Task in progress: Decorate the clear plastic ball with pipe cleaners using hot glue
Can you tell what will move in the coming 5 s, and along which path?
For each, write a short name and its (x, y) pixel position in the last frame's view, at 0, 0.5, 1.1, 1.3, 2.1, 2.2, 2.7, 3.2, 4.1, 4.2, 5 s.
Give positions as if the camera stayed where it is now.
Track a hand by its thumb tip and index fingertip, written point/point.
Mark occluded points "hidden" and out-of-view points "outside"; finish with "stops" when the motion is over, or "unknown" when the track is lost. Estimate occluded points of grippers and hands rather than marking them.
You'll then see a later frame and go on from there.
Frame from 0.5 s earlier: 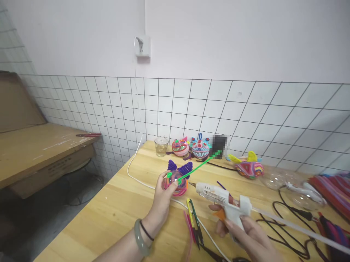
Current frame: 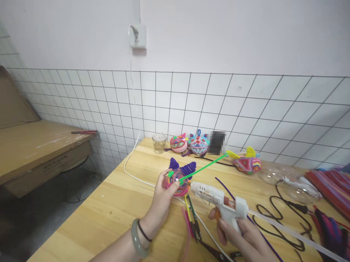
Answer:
white hot glue gun: (224, 203) (224, 202) (223, 201) (223, 202) (224, 202) (223, 202) (223, 202) (222, 203) (222, 202) (222, 203) (234, 190)
green pipe cleaner: (203, 168) (206, 169) (205, 167) (205, 167) (206, 167) (205, 167) (203, 165) (202, 164) (201, 164) (201, 164) (192, 159)
right hand: (221, 219)/(222, 239) (220, 218)/(218, 233) (219, 218)/(213, 223) (220, 218)/(213, 223) (220, 217)/(214, 225) (220, 217)/(214, 224) (219, 218)/(213, 223) (219, 217)/(211, 216) (219, 218)/(220, 233) (218, 218)/(221, 235) (231, 199)/(223, 198)

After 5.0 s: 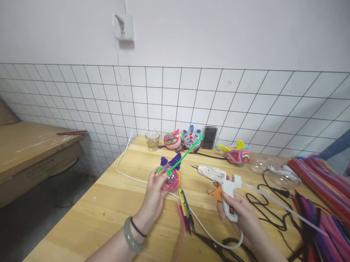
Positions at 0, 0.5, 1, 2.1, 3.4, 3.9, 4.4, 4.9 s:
clear plastic ball with purple ears and pink trim: (170, 178) (168, 176) (171, 179) (169, 177) (170, 177) (174, 176) (176, 176) (180, 174)
white hot glue gun: (225, 182) (215, 187) (217, 192) stops
green pipe cleaner: (185, 155) (191, 158) (201, 167) (190, 218) (180, 218) (186, 216) (191, 213) (194, 190)
left hand: (167, 173)/(163, 167) (168, 174)/(162, 165) (174, 179)/(167, 169) (171, 177)/(163, 166) (173, 177)/(164, 167) (162, 174)/(165, 171) (169, 174)/(160, 160) (162, 169)/(152, 158)
right hand: (222, 191)/(215, 190) (212, 192)/(219, 205) (202, 176)/(195, 170) (183, 190)/(176, 183) (178, 192)/(171, 183) (185, 189)/(178, 179) (188, 188)/(181, 177) (188, 186)/(185, 174)

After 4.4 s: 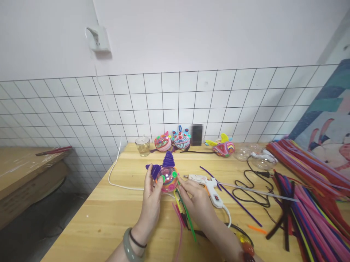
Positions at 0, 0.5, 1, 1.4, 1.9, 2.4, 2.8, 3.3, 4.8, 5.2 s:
clear plastic ball with purple ears and pink trim: (168, 178) (171, 175) (172, 177) (168, 188) (166, 193) (166, 192) (166, 190) (165, 187) (171, 191) (170, 191)
green pipe cleaner: (186, 210) (186, 187) (178, 173) (171, 182) (168, 188) (168, 188) (168, 186) (169, 185) (176, 189) (175, 189)
left hand: (161, 176)/(151, 164) (153, 173)/(143, 164) (141, 168)/(155, 163) (164, 178)/(167, 175) (167, 189)/(168, 182) (167, 188)/(165, 180) (167, 187)/(163, 177) (166, 186)/(161, 175) (173, 189)/(170, 178) (171, 187)/(172, 178)
right hand: (180, 187)/(173, 177) (180, 185)/(176, 174) (178, 188)/(179, 170) (176, 198)/(172, 179) (175, 201)/(169, 186) (176, 200)/(170, 186) (176, 196)/(169, 189) (176, 194)/(169, 190) (179, 189)/(173, 190) (178, 190)/(174, 190)

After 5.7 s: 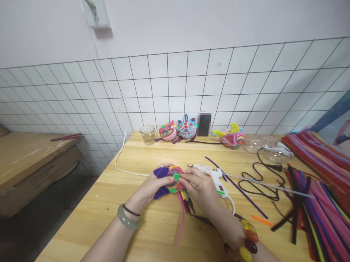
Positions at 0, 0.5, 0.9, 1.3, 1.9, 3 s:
clear plastic ball with purple ears and pink trim: (173, 179) (175, 180) (174, 178) (174, 177) (173, 178) (165, 170)
green pipe cleaner: (178, 178) (179, 178) (178, 176) (178, 175) (177, 176) (185, 157)
left hand: (175, 179)/(174, 167) (176, 180)/(174, 168) (175, 178)/(172, 167) (175, 176)/(172, 165) (176, 174)/(172, 166) (162, 165)/(162, 158)
right hand: (181, 179)/(176, 178) (182, 178)/(176, 175) (185, 178)/(176, 175) (182, 179)/(177, 174) (181, 179)/(176, 176) (227, 186)/(223, 185)

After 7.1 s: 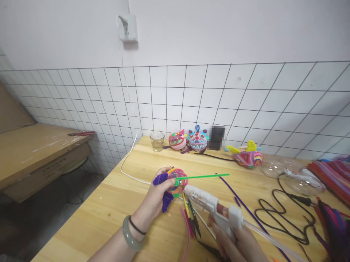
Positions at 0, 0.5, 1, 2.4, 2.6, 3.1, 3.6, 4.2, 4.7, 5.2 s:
clear plastic ball with purple ears and pink trim: (176, 182) (176, 182) (173, 181) (177, 184) (177, 184) (177, 184) (176, 184) (176, 183) (180, 181) (183, 182)
green pipe cleaner: (202, 177) (202, 177) (195, 168) (190, 187) (188, 188) (183, 191) (182, 191) (180, 191) (183, 191) (187, 188)

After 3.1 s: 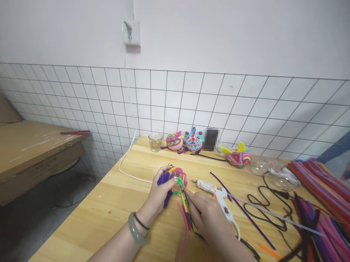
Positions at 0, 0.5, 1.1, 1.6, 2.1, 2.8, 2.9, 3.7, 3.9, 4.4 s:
clear plastic ball with purple ears and pink trim: (177, 180) (176, 180) (176, 179) (179, 178) (182, 179) (189, 182) (189, 183) stops
green pipe cleaner: (183, 186) (181, 186) (179, 187) (182, 187) (186, 185) (193, 183) (191, 185) (189, 187) stops
left hand: (177, 178)/(172, 168) (176, 177)/(172, 168) (176, 176)/(170, 168) (175, 175)/(172, 166) (177, 178)/(176, 167) (176, 172)/(179, 170) (182, 176)/(181, 172) (189, 187)/(181, 176) (189, 187)/(180, 176) (186, 179)/(184, 176)
right hand: (191, 201)/(181, 193) (189, 202)/(180, 192) (183, 198)/(175, 190) (185, 198)/(177, 187) (188, 196)/(181, 186) (202, 202)/(192, 189) (202, 204)/(192, 191) (200, 204)/(190, 193) stops

